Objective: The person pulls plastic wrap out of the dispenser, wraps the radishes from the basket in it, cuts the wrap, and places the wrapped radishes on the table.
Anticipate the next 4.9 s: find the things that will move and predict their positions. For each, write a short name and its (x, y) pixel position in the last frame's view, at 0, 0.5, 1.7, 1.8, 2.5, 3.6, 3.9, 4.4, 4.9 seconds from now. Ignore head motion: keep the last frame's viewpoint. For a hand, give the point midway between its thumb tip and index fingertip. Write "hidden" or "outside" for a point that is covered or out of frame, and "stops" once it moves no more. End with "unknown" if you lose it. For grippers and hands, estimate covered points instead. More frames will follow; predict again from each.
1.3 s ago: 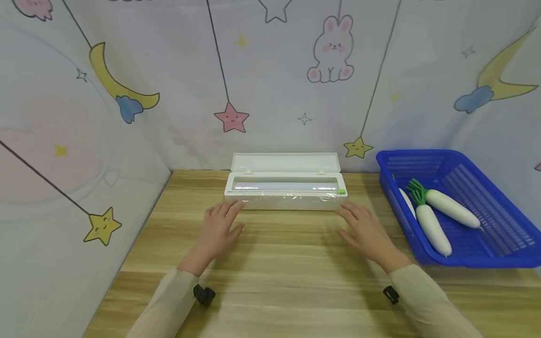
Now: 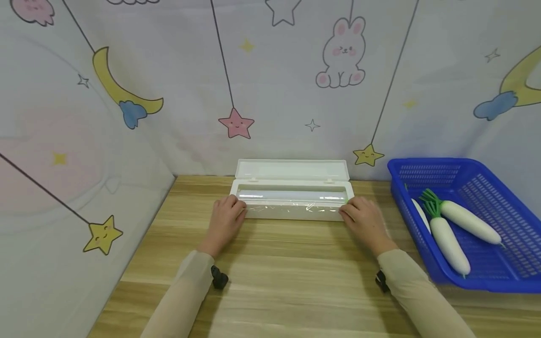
clear plastic wrap: (292, 207) (291, 199) (293, 191) (293, 190) (294, 185) (295, 168) (295, 163) (297, 157) (299, 154)
left hand: (242, 208) (239, 205) (242, 184) (241, 184) (236, 171) (232, 142) (230, 132) (226, 120) (223, 116)
right hand: (335, 210) (337, 203) (337, 185) (338, 183) (345, 169) (357, 137) (361, 128) (367, 116) (375, 111)

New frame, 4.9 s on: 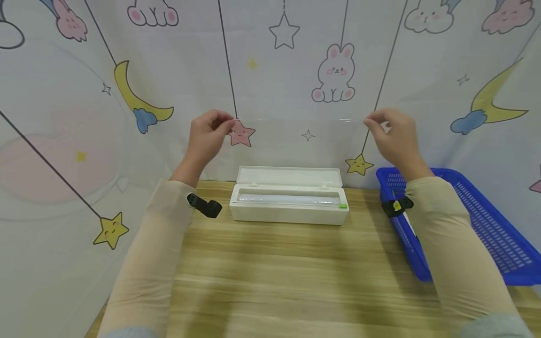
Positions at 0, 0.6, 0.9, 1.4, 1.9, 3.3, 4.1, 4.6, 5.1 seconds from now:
clear plastic wrap: (296, 157) (295, 191) (295, 218) (289, 248) (290, 255) (288, 255) stops
left hand: (230, 122) (217, 183) (213, 238) (216, 297) (225, 306) stops
right hand: (361, 121) (373, 180) (373, 237) (354, 302) (346, 314) (337, 321) (350, 304) (413, 217) (424, 207)

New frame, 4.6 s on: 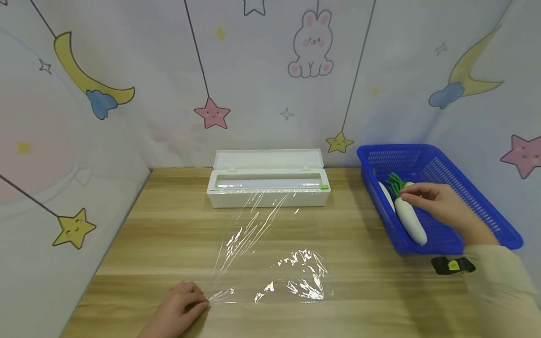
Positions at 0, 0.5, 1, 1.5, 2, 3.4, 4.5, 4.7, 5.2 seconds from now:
white radish with green leaves: (410, 219) (410, 219) (410, 219) (410, 219) (408, 218) hidden (277, 234) (267, 250) (264, 264)
right hand: (393, 197) (403, 186) (404, 186) (399, 195) (396, 204) unknown

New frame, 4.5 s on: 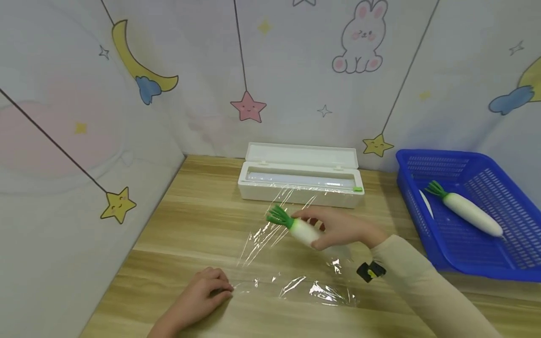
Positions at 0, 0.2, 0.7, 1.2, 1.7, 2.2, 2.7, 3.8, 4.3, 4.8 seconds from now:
white radish with green leaves: (308, 234) (296, 249) (291, 261) (290, 267) (290, 268) (292, 270) (292, 273) stops
right hand: (297, 229) (284, 244) (277, 259) (277, 266) (279, 267) (288, 266) (288, 272) (302, 275) (346, 297) (345, 302)

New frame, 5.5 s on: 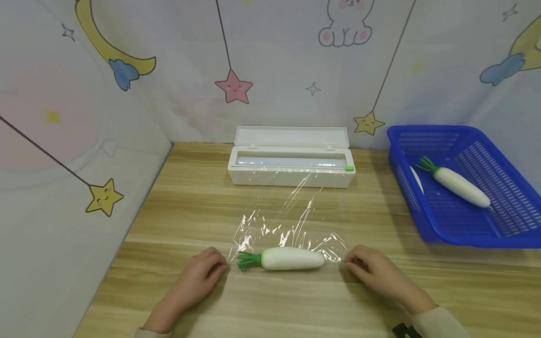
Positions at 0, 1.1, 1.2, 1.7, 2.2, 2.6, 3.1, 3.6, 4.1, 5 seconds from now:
clear plastic wrap: (289, 223) (289, 214) (289, 214) (289, 213) (288, 213) (288, 215) (289, 216) (290, 216) (290, 213) (291, 207)
white radish with green leaves: (288, 258) (289, 246) (289, 246) (288, 244) (287, 243) (288, 248) (288, 246) (288, 246) (287, 241) (288, 231)
left hand: (223, 265) (222, 248) (222, 246) (225, 239) (229, 240) (230, 239) (264, 257) (264, 255) (264, 244) (268, 230)
right hand: (339, 263) (337, 246) (336, 244) (336, 237) (332, 241) (330, 243) (331, 238) (309, 253) (305, 245) (303, 229)

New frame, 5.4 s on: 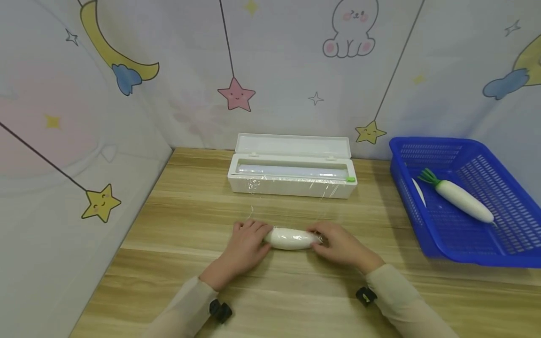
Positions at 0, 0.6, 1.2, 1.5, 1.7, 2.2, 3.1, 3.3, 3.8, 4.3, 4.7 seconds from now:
clear plastic wrap: (291, 215) (291, 213) (291, 211) (291, 210) (291, 208) (291, 207) (291, 203) stops
white radish with green leaves: (287, 238) (288, 236) (289, 231) (290, 228) (289, 227) (289, 223) (290, 215) (290, 214) (290, 208) stops
left hand: (268, 235) (268, 232) (270, 227) (270, 224) (269, 224) (269, 221) (268, 214) (267, 211) (267, 207) (268, 206) (272, 203)
right hand: (304, 237) (301, 236) (303, 232) (302, 229) (304, 228) (304, 224) (305, 216) (306, 214) (307, 209) (309, 208) (340, 191)

